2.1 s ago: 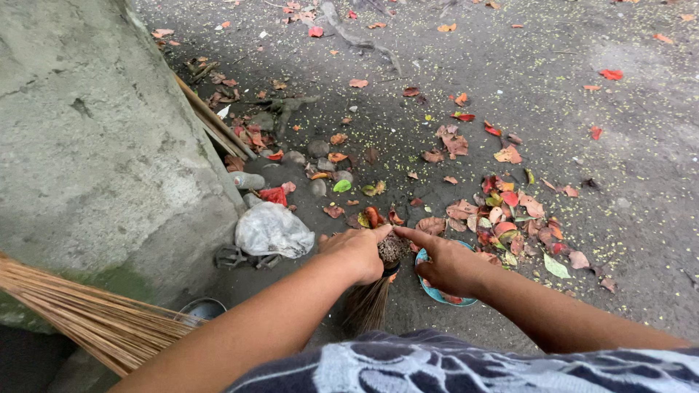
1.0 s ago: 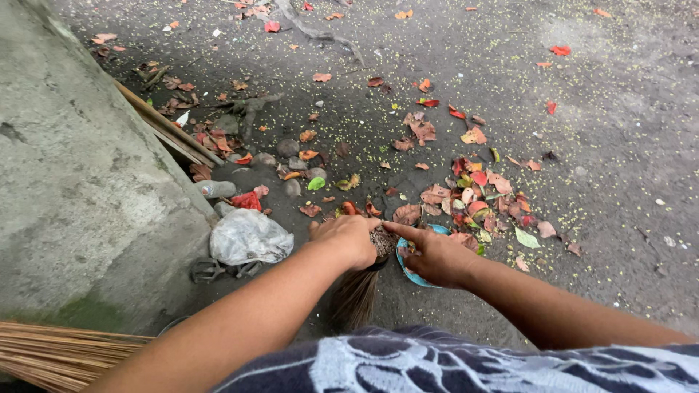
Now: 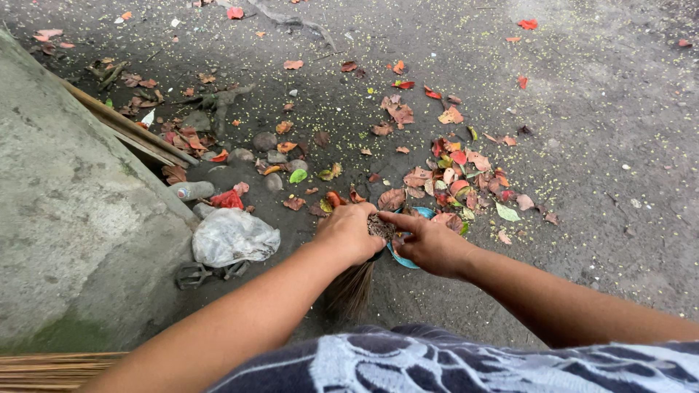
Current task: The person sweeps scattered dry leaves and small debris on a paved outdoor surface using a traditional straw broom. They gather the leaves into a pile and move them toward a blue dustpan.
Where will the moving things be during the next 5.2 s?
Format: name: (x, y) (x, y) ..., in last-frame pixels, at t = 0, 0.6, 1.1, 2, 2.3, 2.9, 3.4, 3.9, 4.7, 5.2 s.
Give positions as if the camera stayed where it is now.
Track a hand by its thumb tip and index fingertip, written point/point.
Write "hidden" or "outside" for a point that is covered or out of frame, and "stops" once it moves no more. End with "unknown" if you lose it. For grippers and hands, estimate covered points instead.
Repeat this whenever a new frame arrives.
straw broom with black band: (358, 267) (359, 264) (362, 251) (378, 199) (428, 216) (432, 218) (434, 219) (473, 224) (333, 126) (330, 100)
left hand: (382, 246)/(372, 212) (384, 246)/(371, 200) (383, 239)/(372, 204) (376, 187)/(386, 208) (424, 218)/(431, 221) (423, 222)/(436, 212) (401, 203)/(411, 205) (469, 219)/(483, 240) (322, 121)/(334, 126) (273, 146)/(282, 156)
right hand: (398, 248)/(380, 214) (386, 247)/(381, 209) (397, 219)/(386, 236) (488, 280)/(439, 235) (427, 188)/(421, 207) (453, 185)/(457, 203) (500, 243)/(486, 259) (470, 219)/(457, 234) (359, 121)/(340, 130) (355, 99)/(333, 107)

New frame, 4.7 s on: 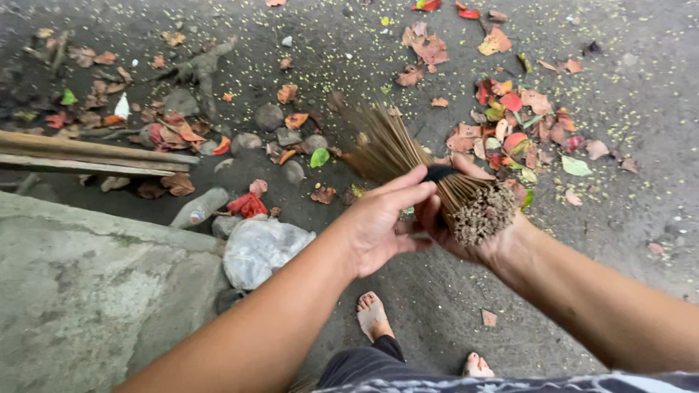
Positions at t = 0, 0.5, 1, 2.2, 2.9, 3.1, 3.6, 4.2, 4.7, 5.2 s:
straw broom with black band: (421, 169) (402, 117) (356, 168) (293, 177) (420, 157) (412, 146) (535, 170) outside outside outside
left hand: (422, 190)/(422, 169) (336, 216)/(341, 210) (309, 194)/(318, 196) (281, 217)/(289, 218) (364, 185)/(369, 193) (381, 189)/(385, 196) (471, 184)/(467, 190) (632, 163)/(624, 174) (646, 113)/(633, 128) outside
right hand: (461, 157)/(435, 178) (445, 113)/(409, 129) (372, 142)/(352, 158) (319, 165)/(312, 188) (439, 148)/(423, 154) (449, 174)/(421, 184) (567, 201)/(545, 212) outside/(695, 217) outside outside

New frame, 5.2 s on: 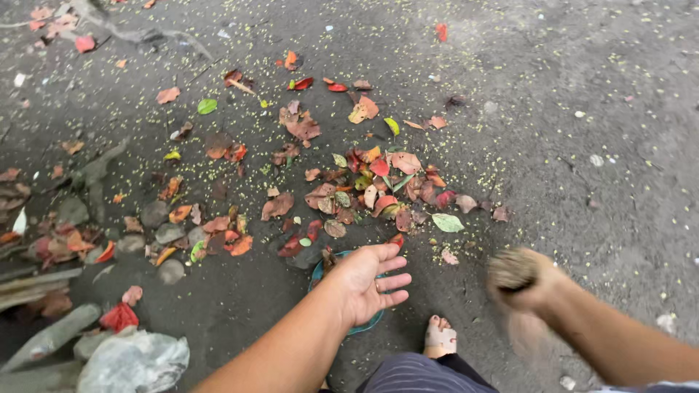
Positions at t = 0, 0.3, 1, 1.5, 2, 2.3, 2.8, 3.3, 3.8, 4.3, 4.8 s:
straw broom with black band: (516, 284) (481, 205) (692, 364) (659, 193) outside outside outside outside outside outside outside
left hand: (392, 248)/(400, 250) (490, 233)/(484, 242) (610, 177)/(591, 194) (676, 172)/(628, 189) outside outside outside outside outside outside outside
right hand: (491, 245)/(492, 249) (525, 222)/(502, 235) (680, 319)/(674, 324) (669, 232)/(639, 240) outside outside outside outside outside outside outside

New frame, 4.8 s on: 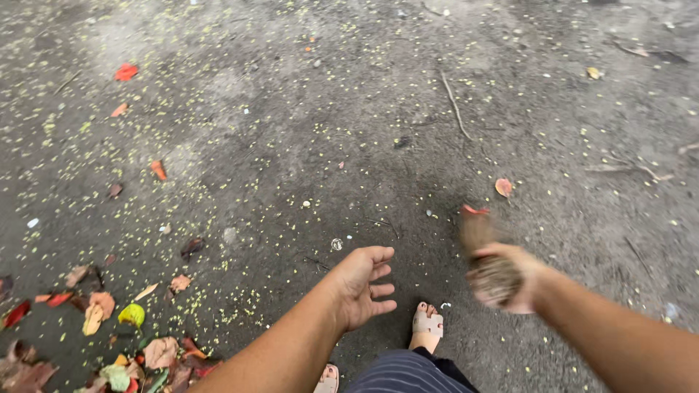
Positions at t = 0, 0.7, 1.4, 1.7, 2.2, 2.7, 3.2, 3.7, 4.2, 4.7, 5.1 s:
straw broom with black band: (485, 253) (583, 177) (495, 117) (511, 100) (517, 12) (428, 38) (402, 26) (283, 77) (239, 122) (231, 76) (132, 127)
curled red leaf: (474, 211) (224, 129) stops
long thin twig: (454, 105) (454, 105) (454, 105) (454, 105) outside (312, 114) (238, 161) stops
left hand: (390, 251)/(383, 258) (436, 196)/(432, 206) (416, 103)/(414, 124) (399, 81)/(397, 105) (465, 21)/(458, 47) (427, 41)/(421, 69) (357, 53)/(359, 79) (278, 106)/(289, 126) (234, 141)/(250, 153) (190, 135)/(209, 150) (168, 133)/(190, 147)
right hand: (478, 251)/(476, 263) (568, 173)/(565, 184) (504, 123)/(499, 140) (497, 88)/(490, 92) (532, 4)/(524, 26) (437, 38)/(439, 45) (397, 35)/(402, 37) (294, 64)/(299, 81) (222, 101)/(224, 115) (211, 69)/(215, 80) (144, 112)/(159, 123)

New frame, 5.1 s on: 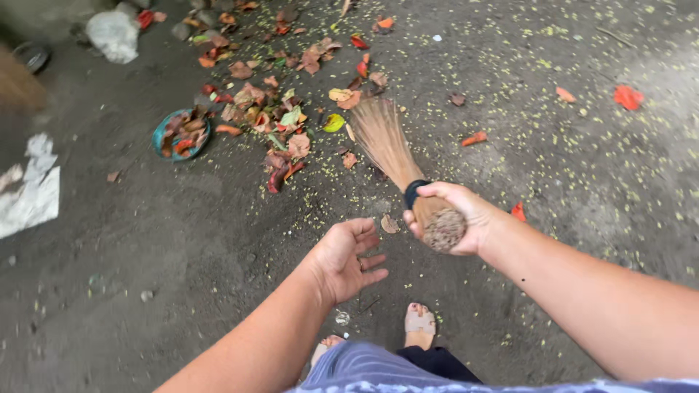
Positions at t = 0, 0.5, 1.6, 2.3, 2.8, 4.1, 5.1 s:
straw broom with black band: (404, 175) (406, 291) (389, 207) (331, 233) (436, 139) (468, 132) (428, 7)
left hand: (370, 220)/(378, 229) (374, 276)/(385, 288) (328, 270)/(333, 279) (295, 156)/(302, 173) (338, 117)/(344, 137) (373, 13)/(379, 40) outside
right hand: (420, 189)/(412, 200) (415, 261)/(412, 290) (414, 179)/(409, 199) (350, 211)/(345, 231) (476, 151)/(442, 165) (481, 116)/(474, 118) outside/(425, 5)

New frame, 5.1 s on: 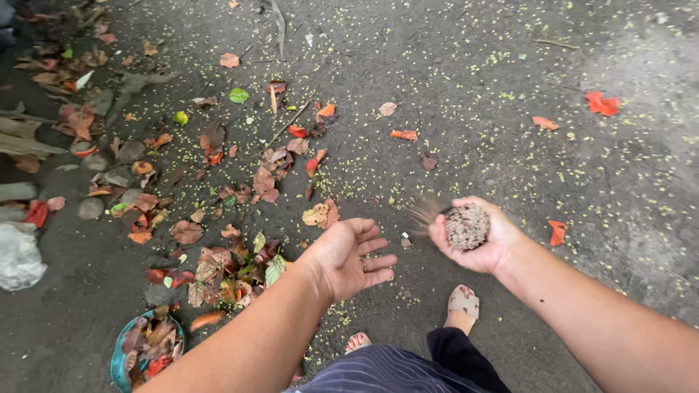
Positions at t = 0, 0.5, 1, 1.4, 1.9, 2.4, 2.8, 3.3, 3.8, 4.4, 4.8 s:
straw broom with black band: (451, 223) (681, 224) (493, 151) (580, 156) (408, 78) (450, 24) outside outside (466, 95) (379, 20) (426, 128)
curled red leaf: (557, 231) (557, 231) (505, 125) (233, 118) stops
left hand: (368, 222)/(378, 230) (518, 172)/(519, 186) (488, 148)/(480, 168) (482, 109)/(481, 130) (353, 79)/(364, 100) (327, 48)/(341, 67) (324, 21)/(335, 42) (340, 2)/outside (441, 100)/(443, 95) (387, 18)/(391, 23) (405, 125)/(412, 118)
right hand: (456, 200)/(440, 215) (685, 231)/(676, 238) (506, 141)/(495, 156) (595, 159)/(587, 169) (400, 62)/(396, 73) (458, 9)/(450, 32) outside outside (401, 12)/(402, 31) (338, 3)/(340, 14) (340, 37)/(343, 48)

